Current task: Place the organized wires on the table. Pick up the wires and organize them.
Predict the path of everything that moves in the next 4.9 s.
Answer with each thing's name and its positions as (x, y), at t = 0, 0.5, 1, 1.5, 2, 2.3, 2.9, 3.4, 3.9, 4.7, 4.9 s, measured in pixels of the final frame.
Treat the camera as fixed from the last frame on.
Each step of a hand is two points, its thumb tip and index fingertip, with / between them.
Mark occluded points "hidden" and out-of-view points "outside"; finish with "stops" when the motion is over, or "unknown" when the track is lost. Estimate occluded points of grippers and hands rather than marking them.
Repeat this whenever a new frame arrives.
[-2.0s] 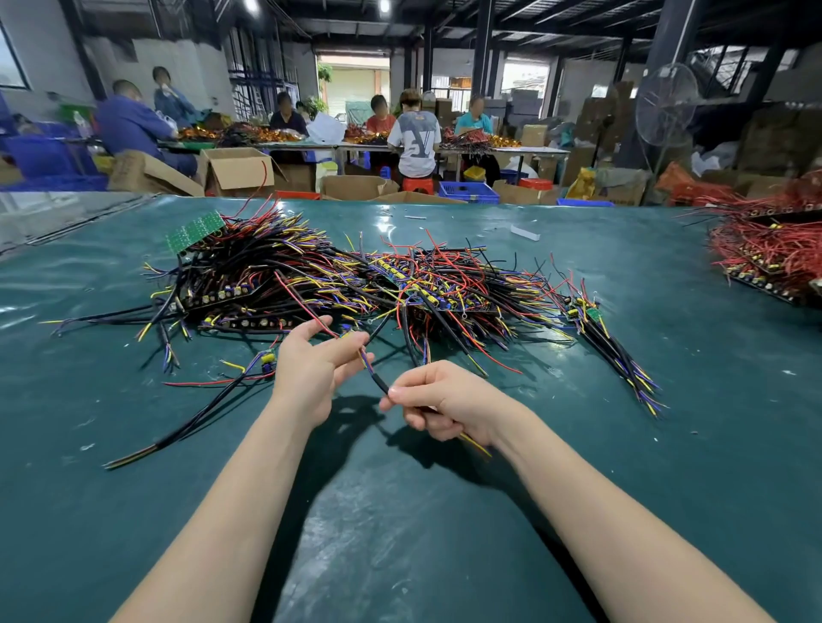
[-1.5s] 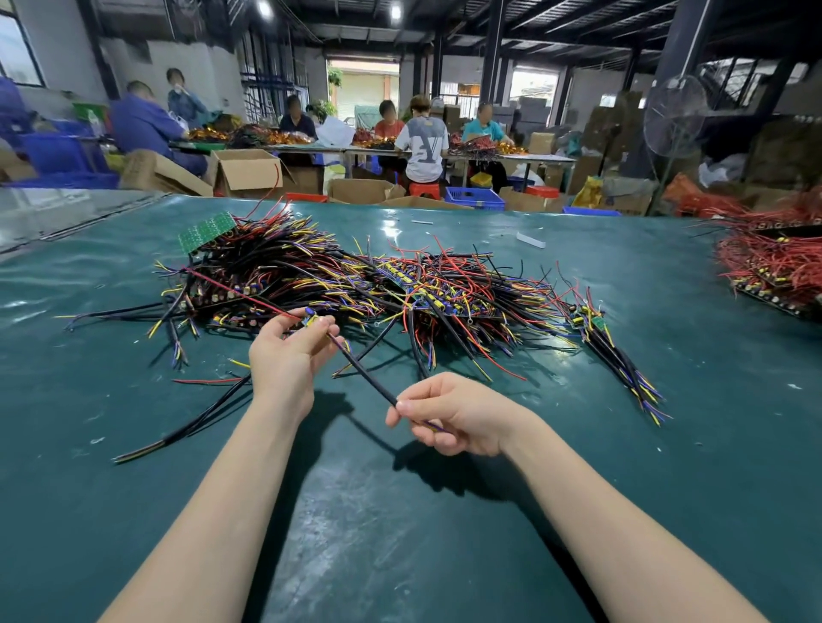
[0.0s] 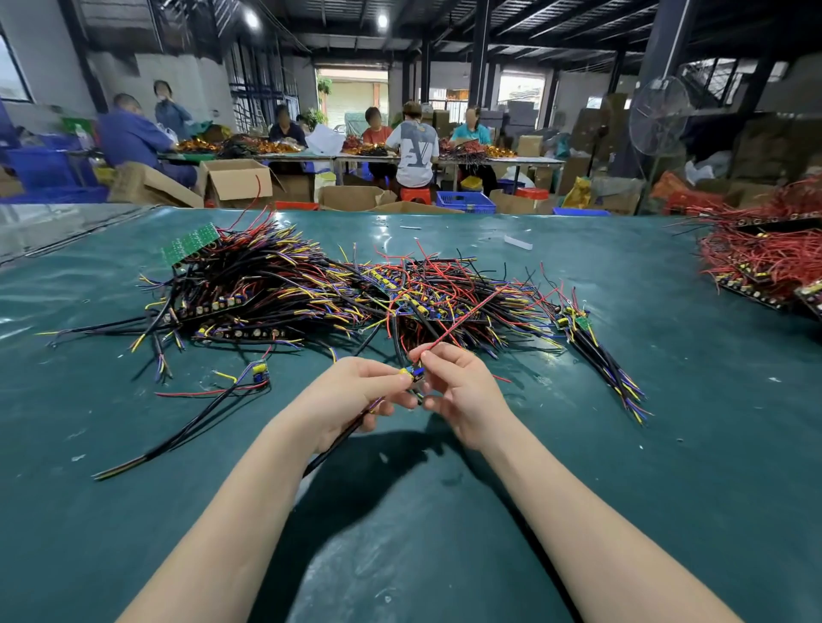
small circuit board with red and black wires: (408, 374) (408, 379) (420, 380) (434, 412) (364, 333) (356, 340) (339, 367) (575, 260) (593, 319) (585, 318) hidden
small circuit board with red and black wires: (257, 374) (257, 374) (257, 374) (257, 374) (257, 374) (257, 374) (257, 374) (257, 374) (257, 374) (294, 372) (404, 355)
left hand: (412, 376)/(420, 389) (396, 386)/(399, 392) (413, 368)/(428, 400) (429, 397)/(441, 438) (362, 340)/(384, 330) (355, 344)/(376, 338) (325, 334)/(346, 353) (326, 333)/(351, 344) (335, 336)/(357, 348) (292, 379)/(286, 348) (401, 373)/(392, 301)
right hand: (413, 355)/(409, 360) (420, 356)/(414, 359) (432, 345)/(422, 350) (515, 329)/(510, 331) (367, 386)/(399, 408) (380, 390)/(403, 406) (399, 397)/(400, 400) (584, 314)/(576, 317) (624, 352)/(615, 345) (459, 373)/(442, 371) (415, 363)/(403, 352)

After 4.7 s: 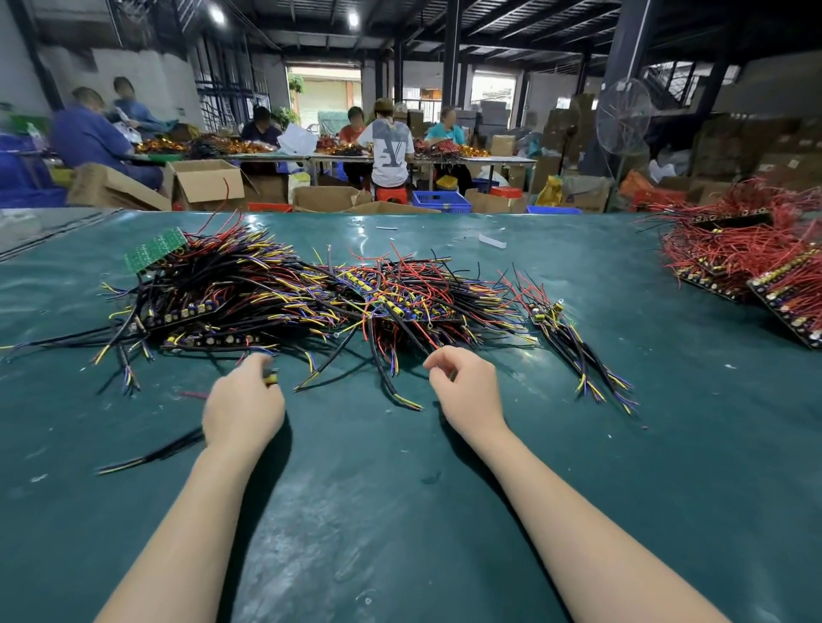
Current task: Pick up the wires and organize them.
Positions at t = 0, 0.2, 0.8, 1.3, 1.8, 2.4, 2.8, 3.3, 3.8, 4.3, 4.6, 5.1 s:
small circuit board with red and black wires: (268, 379) (375, 359) (382, 385) (393, 373) (396, 384) (387, 381) (386, 392) (383, 376) (386, 410) (380, 401) (384, 402) (386, 395)
left hand: (268, 385)/(261, 354) (378, 375)/(367, 304) (388, 373)/(387, 361) (381, 359)/(387, 380) (402, 393)/(413, 359) (404, 379)/(394, 380) (397, 377)/(395, 370) (396, 377)/(392, 364) (385, 402)/(399, 400) (388, 383)/(398, 392) (389, 378)/(401, 388) (384, 376)/(389, 383)
right hand: (436, 373)/(419, 371) (391, 364)/(379, 354) (384, 391)/(386, 379) (401, 359)/(415, 343) (398, 370)/(398, 378) (394, 355)/(398, 355) (390, 359)/(385, 361) (394, 366)/(394, 374) (392, 384)/(400, 377) (391, 368)/(395, 380) (387, 378)/(388, 387) (399, 377)/(383, 381)

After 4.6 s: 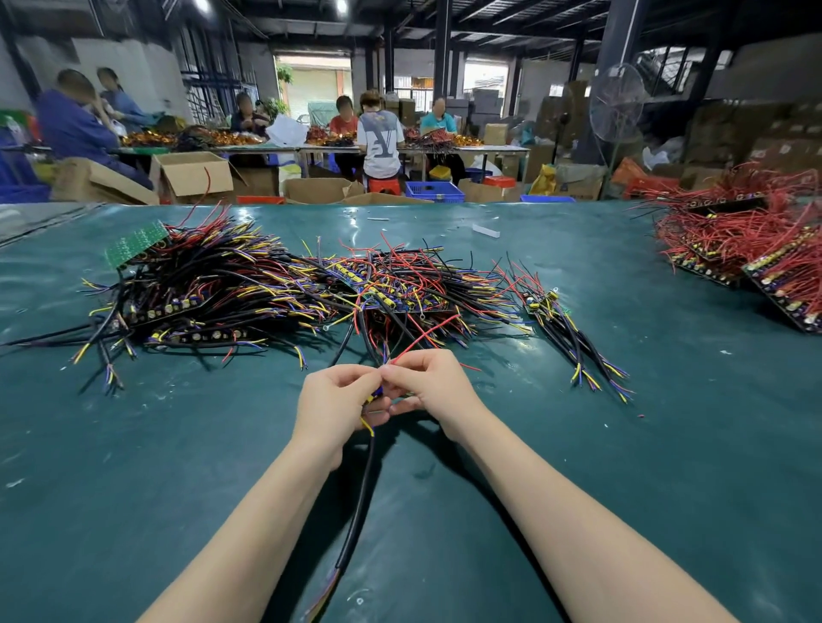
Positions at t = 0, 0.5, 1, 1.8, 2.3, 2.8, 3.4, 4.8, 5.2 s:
small circuit board with red and black wires: (374, 396) (377, 389) (376, 396) (378, 402) (376, 400) (386, 404) (388, 426) (359, 363) (355, 357)
left hand: (380, 372)/(392, 381) (375, 370)/(380, 377) (382, 376)/(394, 380) (386, 379)/(396, 380) (382, 375)/(396, 386) (405, 386)/(414, 392) (410, 412)/(415, 422) (353, 357)/(353, 345) (353, 358)/(347, 343)
right hand: (377, 371)/(378, 381) (390, 370)/(374, 374) (382, 368)/(371, 365) (376, 366)/(373, 376) (375, 362)/(370, 373) (417, 342)/(415, 338) (465, 323)/(465, 332) (372, 365)/(373, 382) (369, 374)/(374, 383)

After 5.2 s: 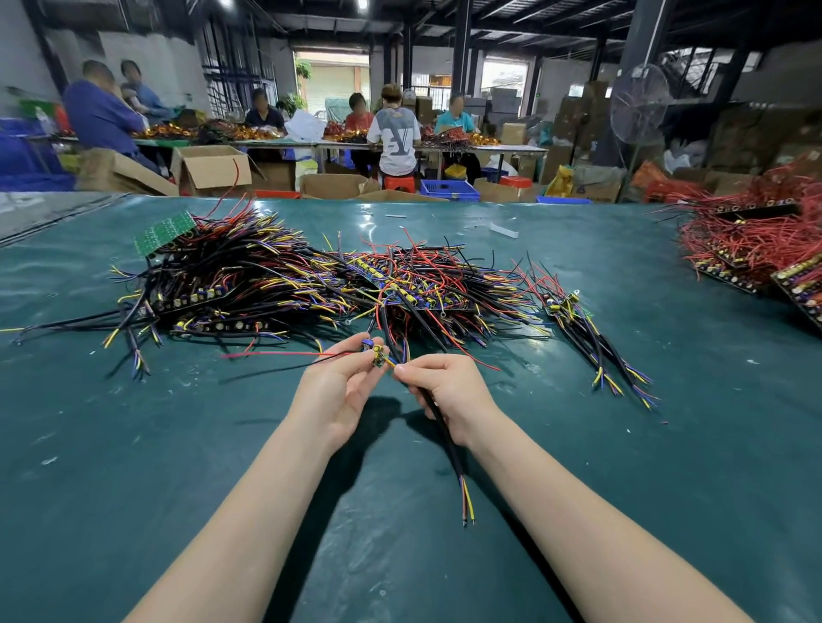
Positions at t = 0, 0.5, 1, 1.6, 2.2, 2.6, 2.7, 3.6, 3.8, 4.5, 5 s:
small circuit board with red and black wires: (378, 352) (368, 347) (377, 347) (397, 348) (402, 362) (366, 351) (365, 352) (336, 358) (339, 355) (293, 349) (253, 345)
left hand: (375, 353)/(371, 337) (368, 349)/(355, 332) (367, 333)/(368, 327) (390, 348)/(400, 335) (396, 352)/(403, 335) (355, 332)/(361, 331) (356, 335)/(358, 333) (340, 342)/(327, 337) (341, 339)/(328, 331) (294, 328)/(277, 329) (254, 324)/(234, 332)
right hand: (391, 369)/(397, 378) (394, 357)/(394, 362) (392, 366)/(393, 379) (399, 376)/(413, 378) (398, 365)/(400, 374) (385, 363)/(389, 368) (384, 368)/(387, 374) (371, 388)/(358, 390) (368, 404)/(369, 394) (368, 382)/(371, 411) (386, 379)/(390, 401)

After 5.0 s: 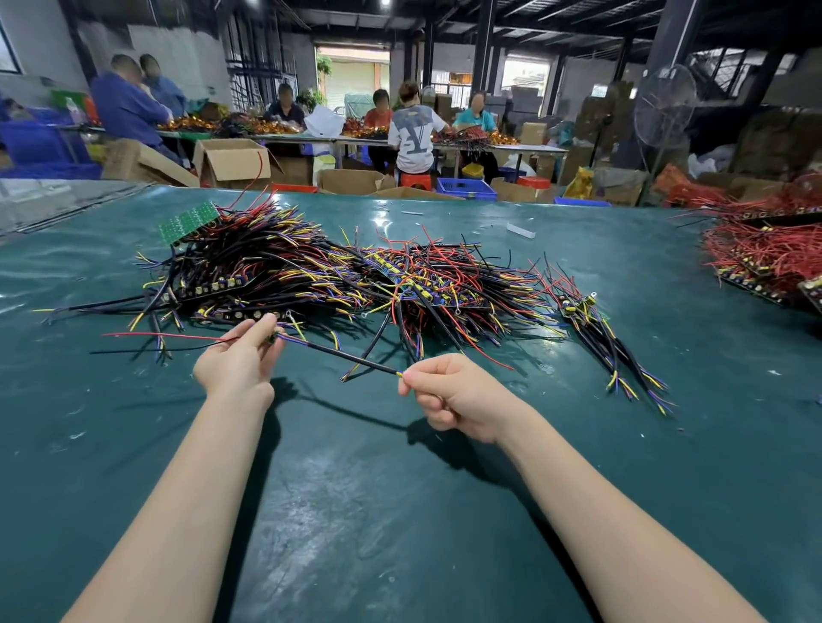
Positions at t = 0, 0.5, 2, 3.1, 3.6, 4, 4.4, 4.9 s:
small circuit board with red and black wires: (272, 333) (311, 328) (397, 350) (416, 374) (405, 382) (402, 389) (399, 407) (411, 381)
left hand: (273, 312)/(254, 319) (312, 303)/(294, 300) (388, 330)/(380, 331) (398, 355)/(404, 360) (389, 352)/(380, 354) (347, 328)/(339, 333) (270, 320)/(271, 330) (397, 336)/(415, 353)
right hand: (400, 372)/(404, 394) (410, 353)/(410, 380) (401, 351)/(414, 369) (401, 359)/(416, 372) (392, 374)/(407, 377) (384, 377)/(400, 379) (383, 394)/(397, 398) (399, 362)/(414, 372)

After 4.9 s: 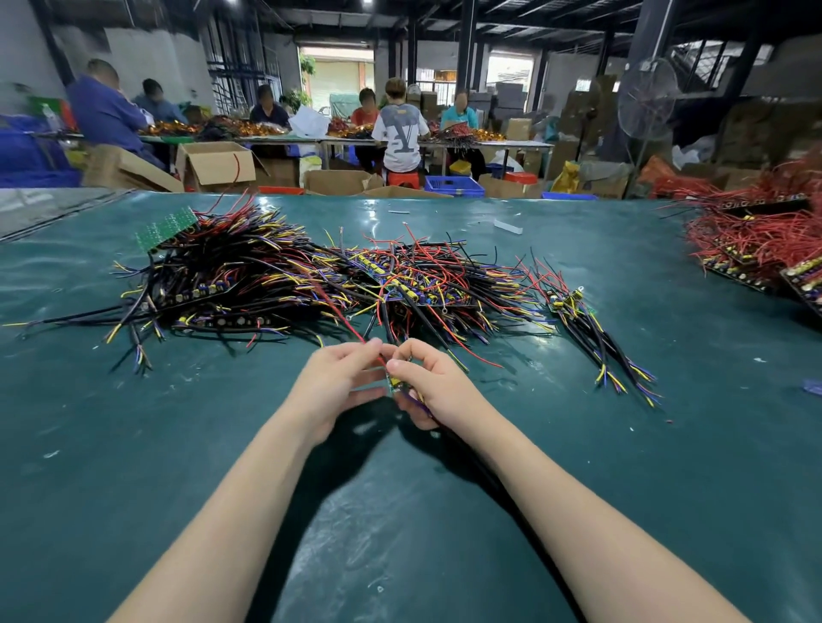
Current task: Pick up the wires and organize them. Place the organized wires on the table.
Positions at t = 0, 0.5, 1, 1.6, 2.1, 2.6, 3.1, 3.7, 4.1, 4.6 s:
small circuit board with red and black wires: (397, 383) (375, 412) (367, 397) (362, 396) (493, 243) (566, 302) (564, 306) hidden hidden hidden
green circuit board panel with wires: (166, 230) (166, 230) (166, 230) (166, 230) (166, 230) (166, 230) (166, 230) (165, 231) (191, 225) (195, 228)
left hand: (382, 338)/(401, 354) (274, 332)/(297, 331) (246, 312)/(268, 337) (243, 321)/(241, 320) (240, 319)/(241, 333) (276, 327)/(282, 341) (256, 330)/(253, 325) (243, 254)/(238, 237) (292, 220)/(300, 211) (204, 280)/(206, 255)
right hand: (385, 364)/(400, 374) (362, 399)/(374, 399) (369, 400)/(369, 368) (360, 387)/(369, 379) (480, 241)/(484, 251) (576, 309)/(578, 308) (497, 335)/(497, 315) (478, 339)/(471, 329) (477, 339)/(469, 330) (464, 345)/(453, 342)

